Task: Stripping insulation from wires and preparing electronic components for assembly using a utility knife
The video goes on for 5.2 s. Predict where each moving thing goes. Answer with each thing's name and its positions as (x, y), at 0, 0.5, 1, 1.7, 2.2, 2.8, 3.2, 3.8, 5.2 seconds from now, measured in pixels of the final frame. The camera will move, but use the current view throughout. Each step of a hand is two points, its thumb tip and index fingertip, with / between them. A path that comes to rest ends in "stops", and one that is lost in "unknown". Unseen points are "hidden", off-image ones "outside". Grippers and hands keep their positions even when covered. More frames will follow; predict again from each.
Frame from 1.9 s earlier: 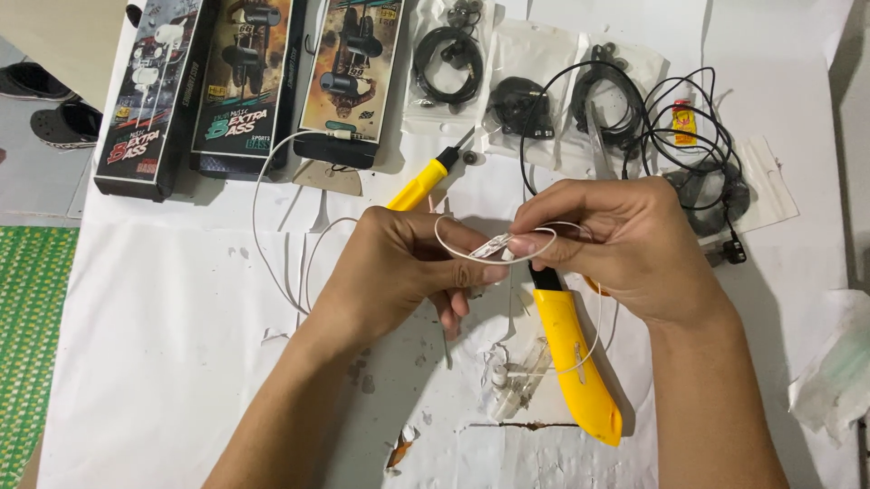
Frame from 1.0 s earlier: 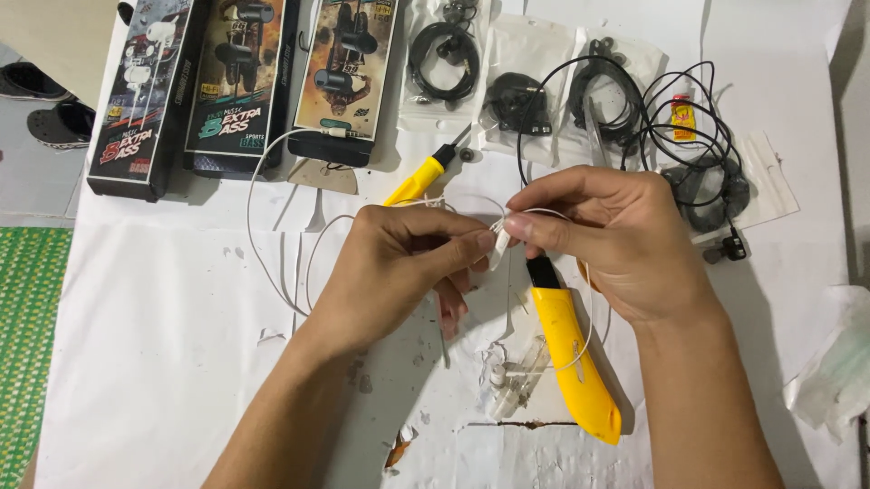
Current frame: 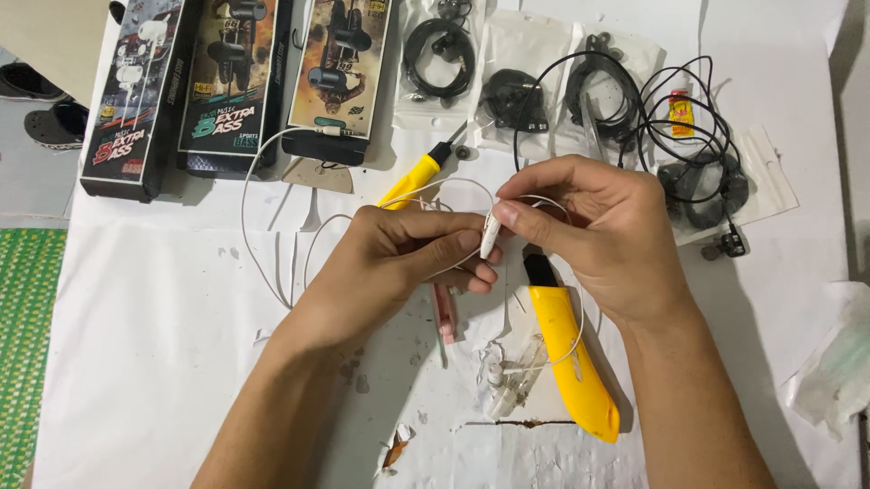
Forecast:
white wired earphones with inline remote: (489, 235) (489, 235) (479, 232) (481, 233) (482, 223) (480, 202) (475, 209) (474, 208) (480, 212)
left hand: (475, 241)/(506, 240) (477, 238)/(499, 238) (473, 223)/(487, 237) (471, 230)/(490, 231) (490, 247)/(501, 228) (469, 215)/(480, 231) (478, 225)/(488, 224) (473, 226)/(483, 224) (466, 224)/(479, 202)
right hand: (499, 215)/(505, 190) (505, 219)/(509, 190) (501, 223)/(504, 198) (497, 220)/(488, 200) (498, 215)/(490, 199) (506, 209)/(501, 199) (501, 223)/(499, 198) (501, 220)/(494, 205) (507, 227)/(507, 204)

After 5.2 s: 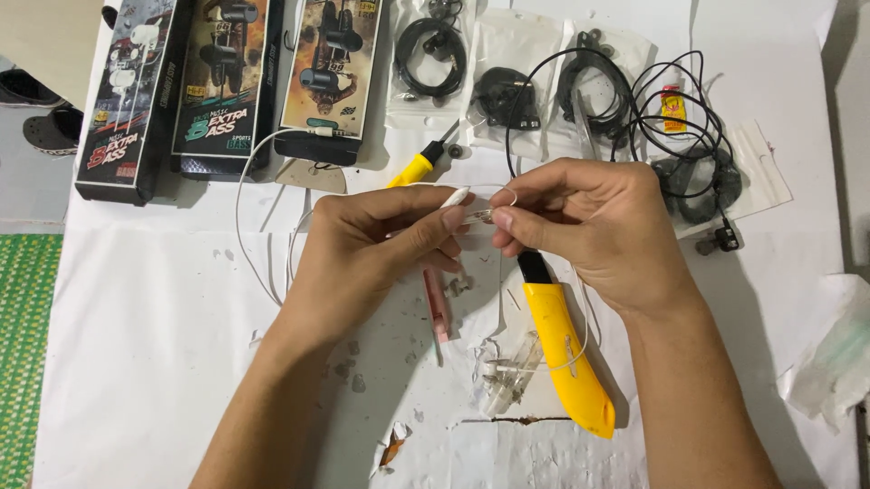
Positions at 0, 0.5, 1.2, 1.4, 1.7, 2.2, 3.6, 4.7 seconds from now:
white wired earphones with inline remote: (470, 211) (483, 218) (478, 213) (478, 212) (474, 209) (473, 210) (477, 211) (484, 222)
left hand: (455, 222)/(469, 200) (463, 232)/(483, 197) (451, 230)/(473, 184) (453, 231)/(474, 182) (451, 227)/(466, 193) (451, 227)/(463, 189) (455, 227)/(460, 203) (464, 233)/(476, 207)

